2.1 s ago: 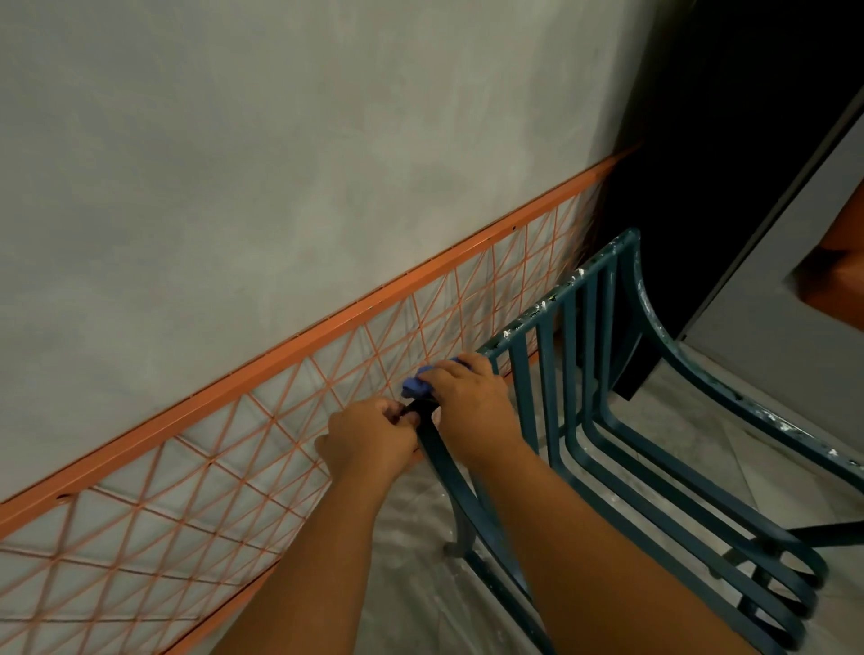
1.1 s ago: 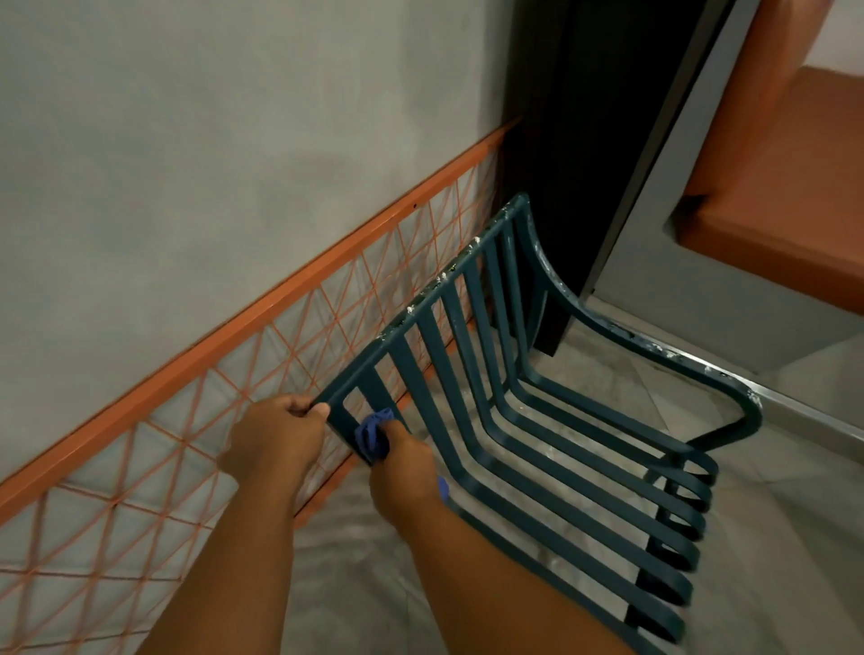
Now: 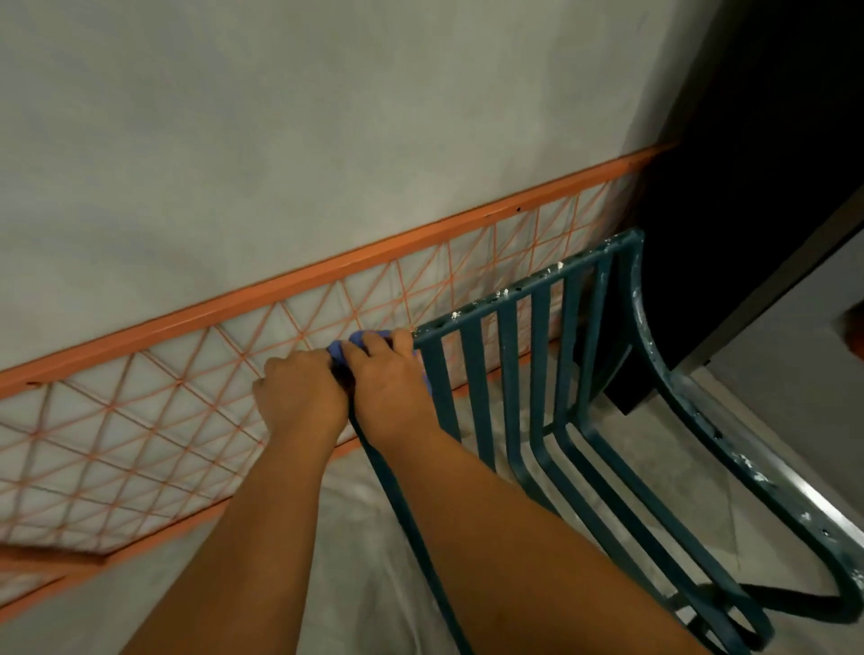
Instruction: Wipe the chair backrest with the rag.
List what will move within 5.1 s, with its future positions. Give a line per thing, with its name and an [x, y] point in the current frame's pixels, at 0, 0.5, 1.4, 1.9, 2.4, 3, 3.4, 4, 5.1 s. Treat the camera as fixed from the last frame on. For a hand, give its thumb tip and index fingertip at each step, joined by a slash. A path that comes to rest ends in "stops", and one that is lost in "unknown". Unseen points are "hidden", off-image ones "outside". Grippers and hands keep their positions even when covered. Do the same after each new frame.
blue rag: [367, 347] [390, 350] [390, 367] [434, 333] [413, 338] [432, 327] [389, 347] [423, 339] [398, 339]
left hand: [335, 360]/[333, 371] [340, 367]/[331, 373] [338, 373]/[333, 376] [340, 371]/[332, 371] [338, 378]/[334, 374] [341, 365]/[331, 367] [343, 368]/[335, 372] stops
right hand: [360, 367]/[348, 340] [371, 357]/[356, 339] [373, 352]/[381, 359] [414, 338]/[395, 326] [428, 375]/[392, 341] [454, 344]/[426, 334] [421, 373]/[376, 330] [440, 367]/[411, 327] [414, 373]/[394, 343]

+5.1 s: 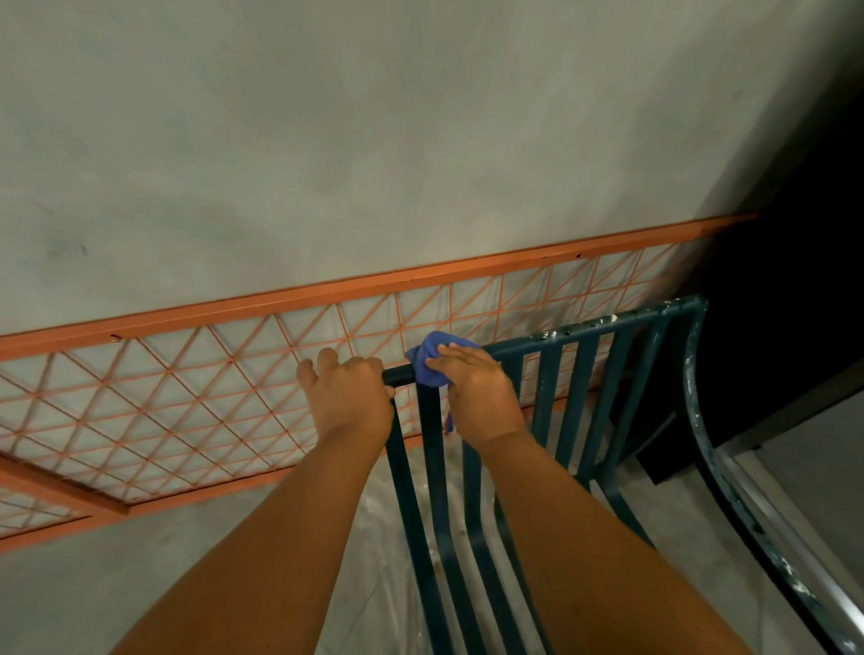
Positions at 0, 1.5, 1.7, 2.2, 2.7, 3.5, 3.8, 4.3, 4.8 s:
blue rag: [440, 361] [539, 340] [538, 326] [556, 345] [561, 343] [581, 344] [591, 334] [566, 337] [668, 288]
left hand: [381, 382]/[375, 378] [497, 342]/[492, 341] [498, 342]/[494, 342] [501, 340]/[496, 341] [502, 337]/[498, 344] [499, 341]/[496, 346] [502, 340]/[500, 340] [503, 342]/[499, 343] [567, 337]/[551, 321]
right hand: [449, 396]/[436, 364] [554, 353]/[540, 314] [546, 346]/[525, 314] [537, 331]/[522, 325] [538, 366]/[515, 336] [545, 354]/[520, 337] [563, 323]/[549, 320] [554, 366]/[536, 339] [668, 298]/[677, 264]

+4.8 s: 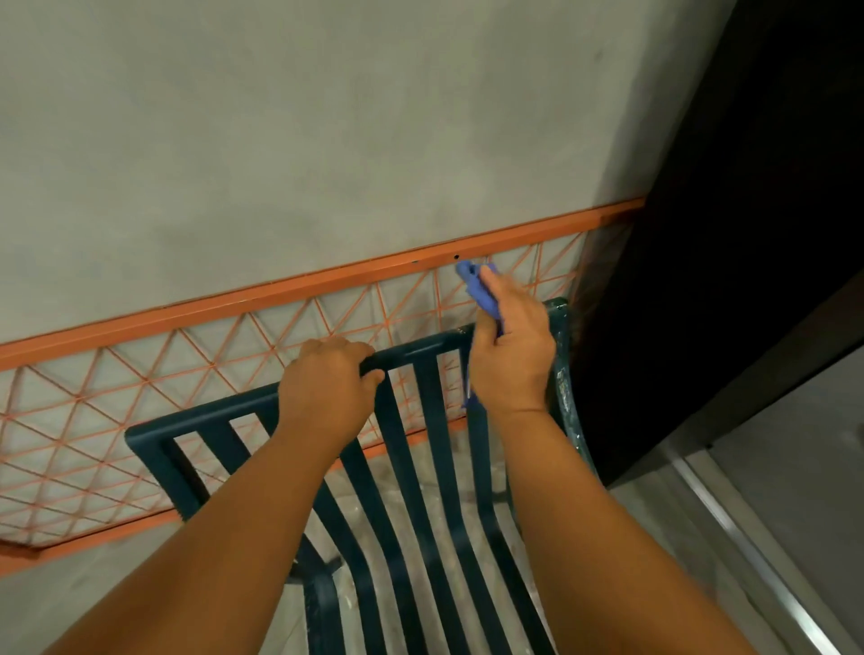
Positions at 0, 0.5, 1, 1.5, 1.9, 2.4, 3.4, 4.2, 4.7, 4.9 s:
blue rag: [482, 300] [457, 339] [473, 342] [417, 344] [435, 343] [461, 344] [518, 342] [537, 348] [492, 345] [523, 341]
left hand: [377, 364]/[368, 345] [370, 354]/[370, 353] [367, 352]/[368, 353] [370, 353]/[366, 354] [367, 358]/[367, 353] [368, 357]/[367, 353] [415, 338]/[425, 331] stops
right hand: [485, 312]/[488, 271] [446, 356]/[422, 330] [429, 347]/[409, 330] [423, 362]/[397, 335] [437, 367]/[411, 335] [477, 365]/[448, 325] [518, 344]/[507, 304] [521, 299]/[526, 310] [496, 345]/[476, 315] [534, 311]/[519, 294]

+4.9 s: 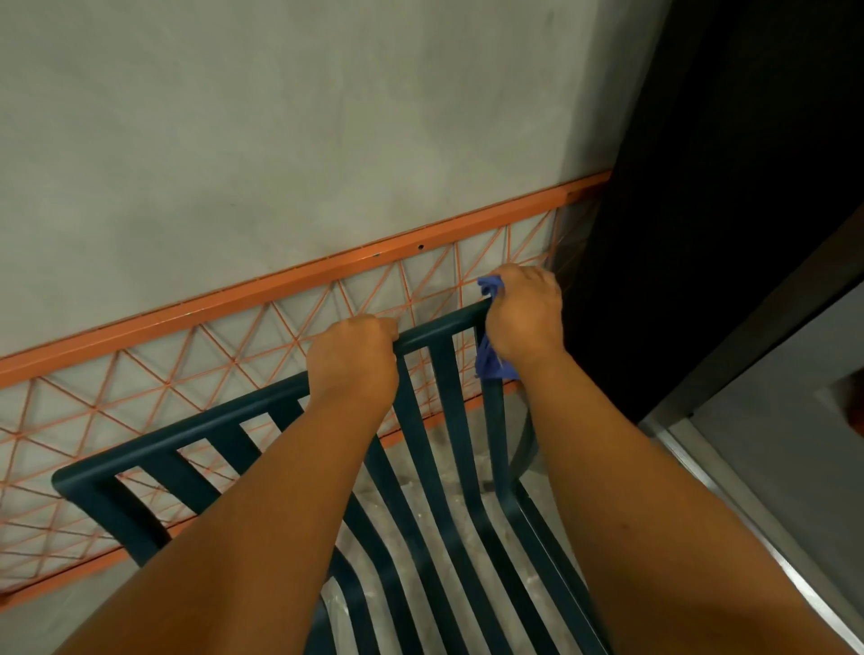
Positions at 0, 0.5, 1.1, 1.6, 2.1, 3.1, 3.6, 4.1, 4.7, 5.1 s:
blue rag: [494, 332] [464, 315] [521, 318] [503, 358] [536, 339] [520, 368] [524, 331] [528, 333] [529, 390] [532, 392]
left hand: [373, 340]/[386, 330] [375, 343]/[387, 330] [380, 342]/[391, 329] [379, 343]/[390, 328] [376, 345]/[386, 334] [382, 346]/[387, 336] [381, 346]/[387, 335] [379, 347]/[385, 337] [417, 327]/[445, 303] [421, 330]/[449, 301]
right hand: [503, 299]/[486, 282] [456, 342]/[432, 317] [526, 274]/[511, 279] [518, 345]/[552, 302] [515, 367]/[547, 315] [542, 346]/[532, 311] [523, 353]/[524, 302] [526, 347]/[559, 300] [519, 420]/[565, 360] [530, 411]/[565, 362]

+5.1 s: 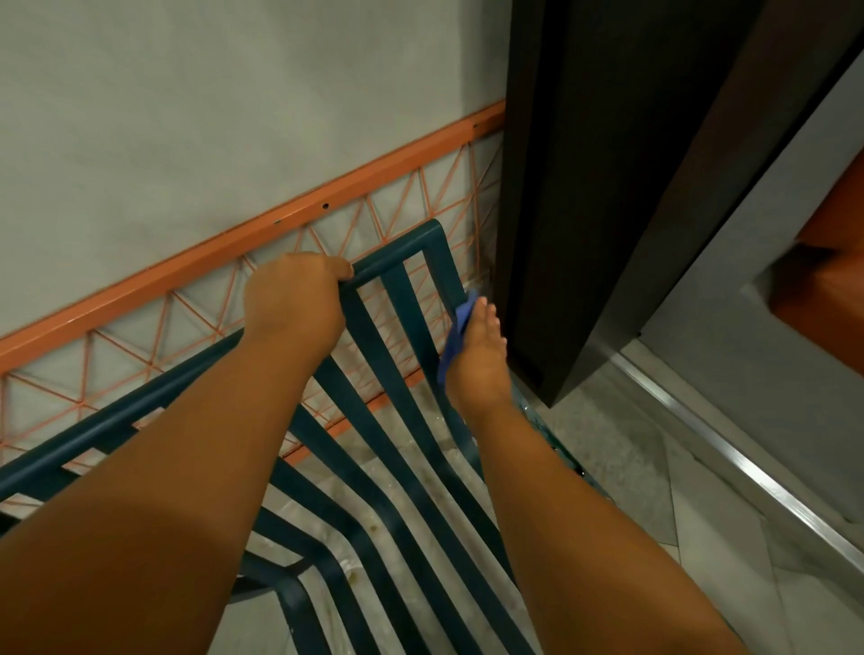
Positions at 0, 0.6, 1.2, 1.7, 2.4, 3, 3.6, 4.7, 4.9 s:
blue rag: [459, 335] [453, 322] [451, 315] [446, 309] [477, 341] [486, 355] [509, 407] [513, 395] [522, 404]
right hand: [460, 355]/[487, 298] [471, 299]/[455, 271] [464, 275]/[447, 254] [452, 317]/[457, 256] [469, 379]/[498, 313] [480, 396]/[493, 333] [517, 370]/[514, 373] [517, 438]/[525, 371] [528, 452]/[533, 387]

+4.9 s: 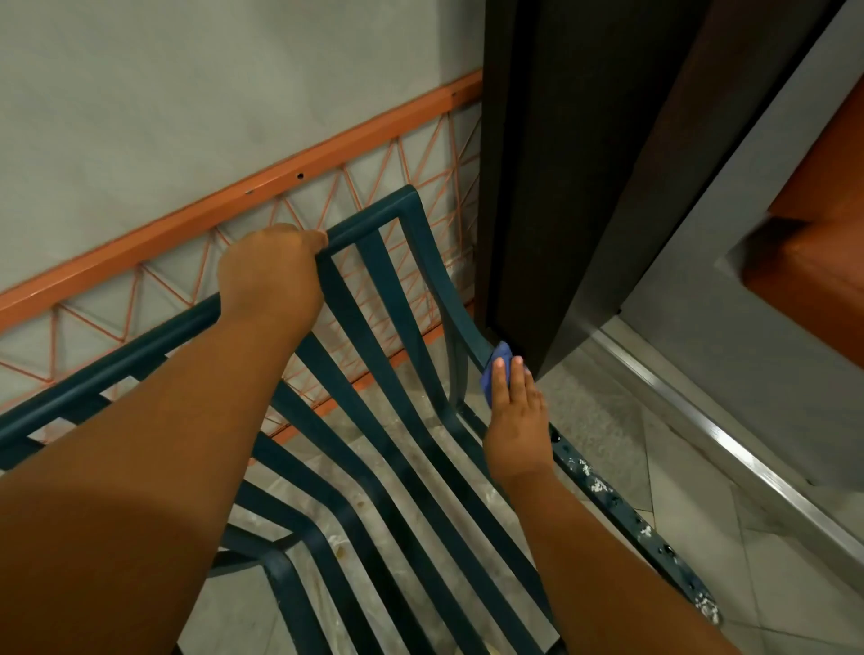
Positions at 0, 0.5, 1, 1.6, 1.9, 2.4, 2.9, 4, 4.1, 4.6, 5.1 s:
blue rag: [499, 373] [506, 382] [484, 379] [523, 435] [505, 389] [503, 388] [524, 414] [561, 448] [556, 448] [580, 473] [598, 495]
left hand: [292, 262]/[315, 222] [287, 259]/[314, 219] [288, 259]/[314, 220] [293, 262]/[313, 225] [291, 263]/[312, 227] [289, 269]/[315, 226] [341, 309]/[315, 238] [495, 447]/[534, 393] [496, 449]/[533, 394] [488, 459]/[542, 405] [484, 462]/[542, 406]
right hand: [506, 419]/[510, 356] [506, 423]/[517, 364] [477, 379]/[479, 351] [505, 423]/[506, 403] [504, 417]/[515, 378] [504, 421]/[512, 356] [531, 450]/[533, 384] [558, 469]/[583, 415] [552, 471]/[572, 412] [575, 513]/[584, 447] [595, 538]/[601, 464]

